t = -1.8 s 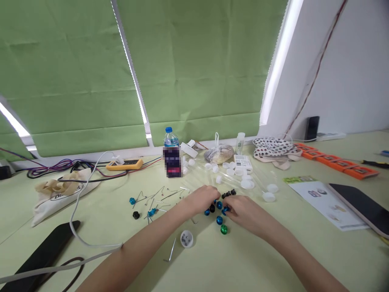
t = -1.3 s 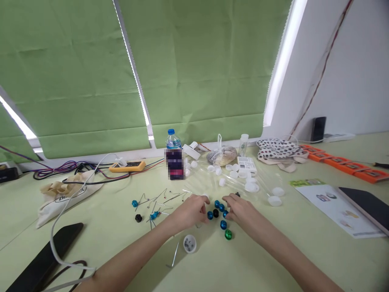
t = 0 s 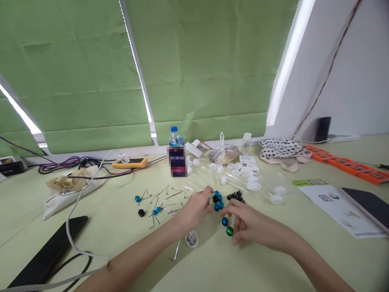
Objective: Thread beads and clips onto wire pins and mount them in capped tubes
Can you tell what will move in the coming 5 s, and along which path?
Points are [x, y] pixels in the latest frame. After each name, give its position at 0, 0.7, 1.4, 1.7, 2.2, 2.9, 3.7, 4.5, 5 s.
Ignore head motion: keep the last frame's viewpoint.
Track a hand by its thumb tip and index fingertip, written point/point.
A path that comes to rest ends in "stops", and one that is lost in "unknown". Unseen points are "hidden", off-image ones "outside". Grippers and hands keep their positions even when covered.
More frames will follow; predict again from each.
black bead: [142, 213] [142, 213] [139, 213] [137, 211] [218, 236] [220, 227] stops
metallic blue bead: [138, 199] [135, 198] [133, 212] [149, 215] [176, 222] [220, 233] [221, 223] stops
pair of metallic blue beads: [157, 211] [157, 211] [172, 199] [229, 213] [229, 221] [226, 218] stops
left hand: [209, 210]/[212, 196] [133, 204]/[141, 198] [134, 218]/[144, 211] [139, 212]/[142, 215] [222, 242]/[224, 245] [225, 249]/[218, 223] [209, 223]/[206, 201] [171, 212]/[171, 214] [167, 207]/[168, 214]
right hand: [236, 236]/[222, 222] [197, 212]/[191, 216] [174, 199]/[172, 201] [231, 213]/[227, 214] [234, 221]/[231, 227] [236, 246]/[222, 212] [232, 220]/[230, 210] [203, 216]/[202, 224] [186, 208]/[183, 215]

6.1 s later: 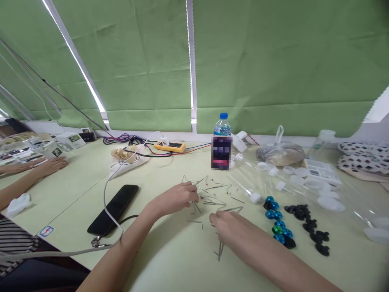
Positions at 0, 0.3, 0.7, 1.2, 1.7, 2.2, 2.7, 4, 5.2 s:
bunch of bent silver pins: [220, 241] [219, 236] [217, 228] [215, 201] [220, 197] [218, 204] [212, 203] [221, 194] [239, 190]
left hand: [189, 203]/[195, 206] [191, 200]/[189, 209] [202, 195]/[201, 197] [214, 206]/[212, 207] [198, 222]/[199, 225] [191, 211]/[193, 217] [211, 193]/[210, 197] [190, 192]/[192, 195] [208, 197]/[212, 198]
right hand: [233, 236]/[222, 243] [239, 268]/[221, 262] [217, 220]/[218, 229] [209, 197]/[212, 195] [216, 190]/[220, 195] [211, 203]/[216, 205] [210, 197]/[210, 201] [218, 192]/[218, 190] [230, 186]/[237, 192]

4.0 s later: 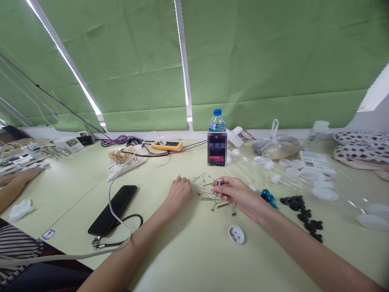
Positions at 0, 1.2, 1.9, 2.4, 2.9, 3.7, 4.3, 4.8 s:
bunch of bent silver pins: [217, 189] [233, 184] [240, 182] [236, 190] [233, 190] [229, 190] stops
loose wire pins with small tips: [206, 195] [206, 195] [216, 197] [216, 198] [209, 199] [198, 208] [199, 205] [193, 202]
left hand: [188, 189]/[190, 192] [205, 193]/[209, 194] [221, 219]/[227, 195] [226, 208]/[225, 183] [210, 219]/[216, 190] [208, 204]/[214, 186] [204, 217]/[211, 193] [190, 184]/[194, 185]
right hand: [214, 188]/[213, 186] [224, 181]/[232, 186] [239, 183]/[247, 190] [235, 195]/[235, 191] unknown

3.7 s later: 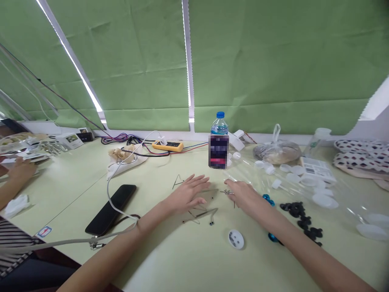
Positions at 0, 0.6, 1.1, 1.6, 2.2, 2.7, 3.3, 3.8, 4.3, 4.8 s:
metallic blue bead: [273, 237] [273, 237] [273, 237] [273, 237] [259, 231] [248, 226] [235, 221] stops
loose wire pins with small tips: [199, 212] [199, 207] [193, 203] [198, 201] [199, 204] [190, 196] stops
left hand: [208, 207]/[214, 189] [204, 220]/[211, 196] [190, 186]/[193, 187] [212, 211]/[208, 183] [207, 213]/[205, 190] [212, 245]/[215, 205] [217, 224]/[217, 226] [216, 229]/[215, 232] [215, 228]/[214, 232] [213, 221]/[211, 225]
right hand: [227, 197]/[226, 190] [228, 198]/[229, 193] [244, 200]/[241, 204] [268, 189]/[259, 189] unknown

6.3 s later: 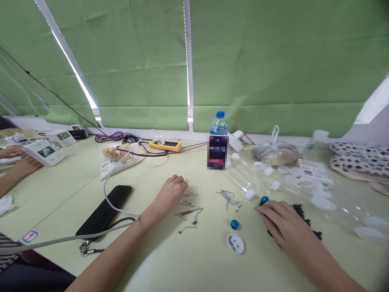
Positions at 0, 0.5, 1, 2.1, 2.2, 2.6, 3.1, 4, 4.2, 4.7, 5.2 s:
single silver pin: hidden hidden [226, 192] [267, 200] [267, 199] [270, 200] [263, 207] [259, 211] [260, 211] [258, 215] [250, 223]
left hand: [184, 186]/[187, 192] [177, 186]/[179, 193] [176, 192]/[181, 197] [239, 220]/[241, 223] [238, 221]/[241, 223] [234, 219]/[238, 224] [218, 202]/[219, 207] [212, 156]/[210, 148] [211, 154]/[210, 148] [212, 158]/[207, 152] [207, 195]/[207, 200]
right hand: [266, 216]/[258, 212] [235, 201]/[227, 207] [234, 194]/[231, 197] [274, 200]/[270, 201] [273, 201]/[268, 201] [277, 199]/[276, 200] [273, 206]/[274, 211] [270, 210]/[269, 218] [270, 210]/[269, 216] [270, 213]/[269, 219] [266, 227]/[255, 224]

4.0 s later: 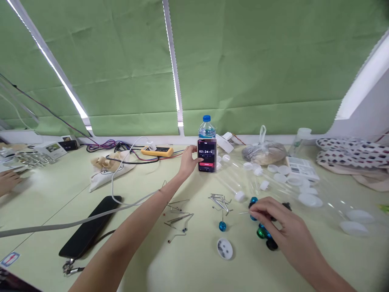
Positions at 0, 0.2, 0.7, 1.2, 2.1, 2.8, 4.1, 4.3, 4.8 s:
single silver pin: [244, 213] [246, 213] [244, 216] [237, 225] [226, 244] stops
left hand: [201, 159]/[199, 151] [200, 157]/[198, 151] [198, 162]/[193, 156] [194, 200]/[194, 205] [230, 270]/[219, 250] [233, 272]/[218, 249] stops
right hand: [255, 211]/[255, 219] [255, 211]/[254, 217] [254, 214]/[254, 221] [252, 229]/[241, 226] [235, 243]/[232, 252] [237, 242]/[230, 253] [239, 242]/[232, 249] stops

